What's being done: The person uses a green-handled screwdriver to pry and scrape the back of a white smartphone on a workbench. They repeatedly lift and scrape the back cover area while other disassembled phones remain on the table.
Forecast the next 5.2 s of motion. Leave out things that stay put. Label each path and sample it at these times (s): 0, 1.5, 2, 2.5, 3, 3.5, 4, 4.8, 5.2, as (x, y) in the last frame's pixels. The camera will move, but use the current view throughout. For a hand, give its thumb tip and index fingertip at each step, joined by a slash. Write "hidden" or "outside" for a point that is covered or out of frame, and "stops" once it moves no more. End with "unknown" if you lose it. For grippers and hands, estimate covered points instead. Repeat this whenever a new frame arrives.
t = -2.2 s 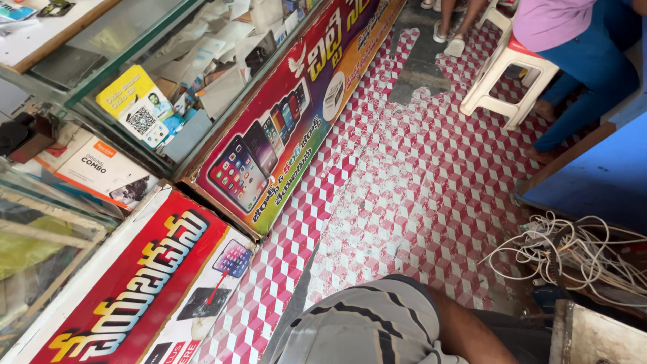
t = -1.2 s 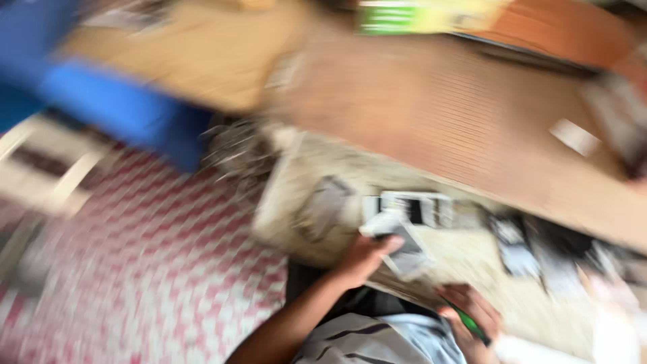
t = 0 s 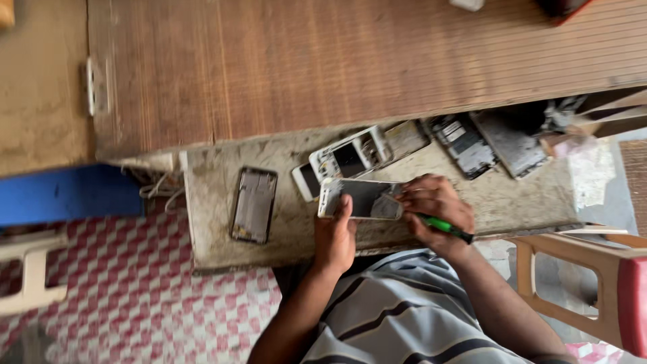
green-handled screwdriver: (436, 222) (427, 226) (428, 225) (422, 228) (432, 218) stops
left hand: (344, 196)/(343, 193) (357, 204)/(360, 189) (359, 204)/(364, 192) (360, 205)/(367, 193) (362, 205)/(368, 196) (360, 203)/(368, 195) (360, 202)/(367, 194) (356, 201)/(357, 185) (359, 202)/(366, 192)
right hand: (402, 211)/(407, 204) (394, 211)/(396, 210) (397, 213)/(399, 208) (391, 213)/(393, 206) (401, 210)/(398, 202) (398, 210)/(396, 204) (396, 211)/(394, 204) (398, 210)/(401, 205) (399, 208)/(399, 204)

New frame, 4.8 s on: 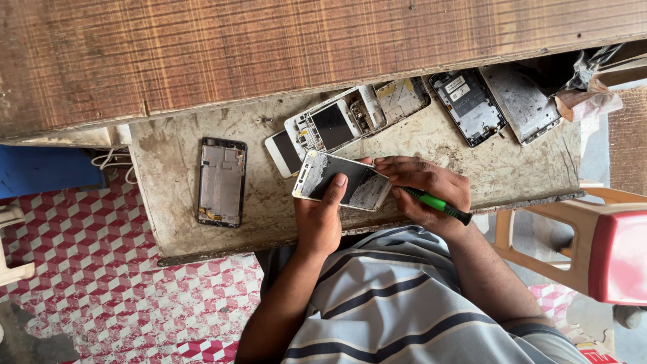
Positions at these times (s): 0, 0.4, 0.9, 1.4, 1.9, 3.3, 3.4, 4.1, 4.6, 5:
green-handled screwdriver: (432, 201) (431, 202) (429, 200) (428, 199) (427, 197) (417, 198) (414, 196) (434, 185) (429, 190) (441, 188)
left hand: (341, 176)/(342, 156) (345, 177)/(353, 164) (345, 176)/(353, 163) (345, 175)/(354, 162) (345, 175)/(354, 164) (340, 171)/(352, 156) (341, 171)/(352, 154) (343, 177)/(349, 163) (344, 178)/(351, 163) (336, 174)/(338, 154)
right hand: (391, 187)/(396, 182) (392, 185)/(393, 181) (390, 186)/(388, 181) (393, 181)/(390, 178) (388, 182)/(384, 178) (382, 178)/(385, 173) (378, 180)/(384, 171) (395, 178)/(403, 174) (390, 186)/(392, 179) (402, 183)/(405, 172)

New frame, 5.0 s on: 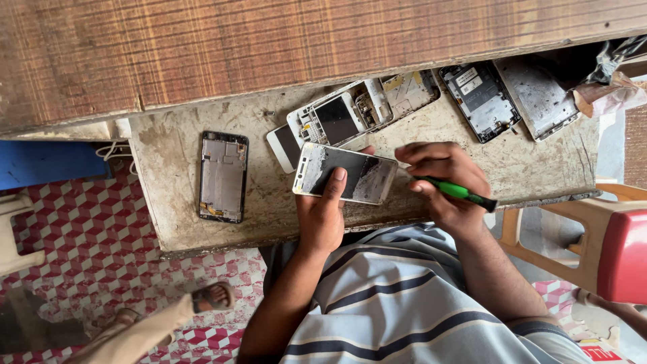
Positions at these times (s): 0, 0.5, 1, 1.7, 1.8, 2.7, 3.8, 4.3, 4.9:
white smartphone frame: (345, 174) (347, 175) (360, 192) (371, 225) (372, 228) (367, 227) (360, 223) (357, 223) (353, 209)
green-handled screwdriver: (452, 189) (457, 173) (454, 189) (470, 253) (489, 246) (469, 252) (455, 251) (448, 251) (442, 226)
left hand: (341, 172)/(343, 150) (343, 176)/(350, 153) (346, 197)/(336, 179) (346, 238)/(334, 208) (345, 240)/(333, 208) (344, 241)/(331, 208) (337, 237)/(322, 205) (335, 239)/(319, 208) (329, 223)/(314, 199)
right hand: (410, 183)/(414, 171) (422, 186)/(498, 145) (431, 195)/(478, 177) (456, 248)/(505, 248) (464, 247)/(514, 254) (453, 265)/(479, 258) (452, 255)/(440, 239) (441, 242)/(460, 235) (433, 230)/(458, 231)

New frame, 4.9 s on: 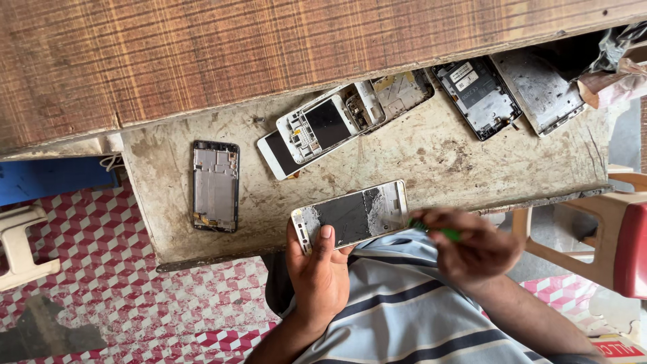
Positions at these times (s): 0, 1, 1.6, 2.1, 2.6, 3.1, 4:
white smartphone frame: (350, 216) (347, 230) (342, 221) (347, 216) (347, 200) stops
green-handled screwdriver: (443, 232) (461, 229) (464, 201) (495, 171) (477, 169) (468, 171) (462, 163)
left hand: (325, 232)/(310, 207) (322, 243)/(308, 207) (319, 236)/(304, 205) (340, 233)/(332, 215) (365, 232)/(375, 227) (348, 231)/(367, 220) (336, 232)/(362, 225)
right hand: (434, 236)/(460, 238) (445, 243)/(484, 230) (474, 190)/(506, 197) (526, 165)/(523, 165) (508, 166)/(506, 165) (488, 167)/(487, 165) (489, 156)/(483, 155)

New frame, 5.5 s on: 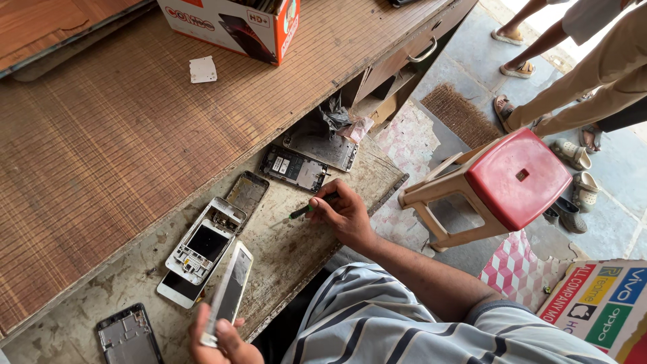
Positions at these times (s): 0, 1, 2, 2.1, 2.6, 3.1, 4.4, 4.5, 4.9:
white smartphone frame: (227, 293) (263, 270) (264, 268) (263, 267) (264, 265) (265, 263) (269, 271) stops
green-handled screwdriver: (308, 208) (316, 229) hidden hidden hidden hidden (331, 230) (332, 230) (316, 246)
left hand: (222, 319)/(207, 305) (264, 282)/(250, 269) (280, 286)/(256, 262) (278, 285)/(257, 262) (279, 282)/(261, 262) (277, 282)/(260, 262) (283, 290)/(265, 271) stops
right hand: (315, 201)/(318, 200) (310, 237)/(311, 228) (311, 245)/(294, 237) (312, 247)/(295, 238) (311, 245)/(295, 236) (310, 243)/(293, 235) (330, 243)/(313, 235) (323, 241)/(316, 245) (300, 252)/(294, 241)

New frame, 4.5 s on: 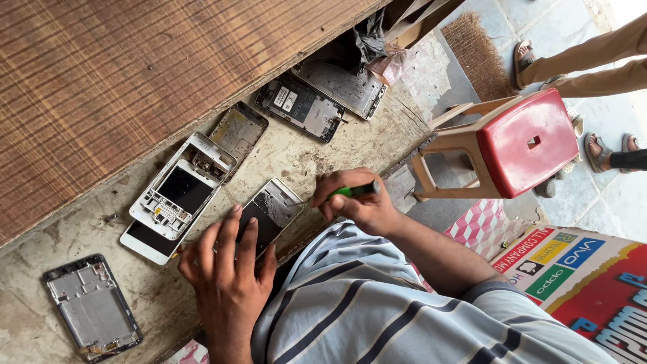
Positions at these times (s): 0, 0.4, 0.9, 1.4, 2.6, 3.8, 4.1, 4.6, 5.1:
green-handled screwdriver: (342, 193) (319, 210) (322, 204) (315, 216) (324, 240) (311, 243) (309, 247) (309, 250) (354, 205)
left hand: (272, 246)/(251, 225) (270, 247)/(252, 224) (274, 248)/(248, 220) (282, 248)/(253, 218) (275, 239)/(253, 215) (264, 235)/(251, 216) (265, 238)/(251, 219) (263, 244)/(250, 225) (274, 251)/(251, 229)
right hand: (330, 206)/(318, 207) (299, 214)/(292, 200) (300, 225)/(290, 202) (294, 219)/(285, 204) (296, 235)/(295, 226) (283, 230)/(280, 223) (280, 231)/(275, 223) (277, 234)/(273, 227) (325, 221)/(323, 198)

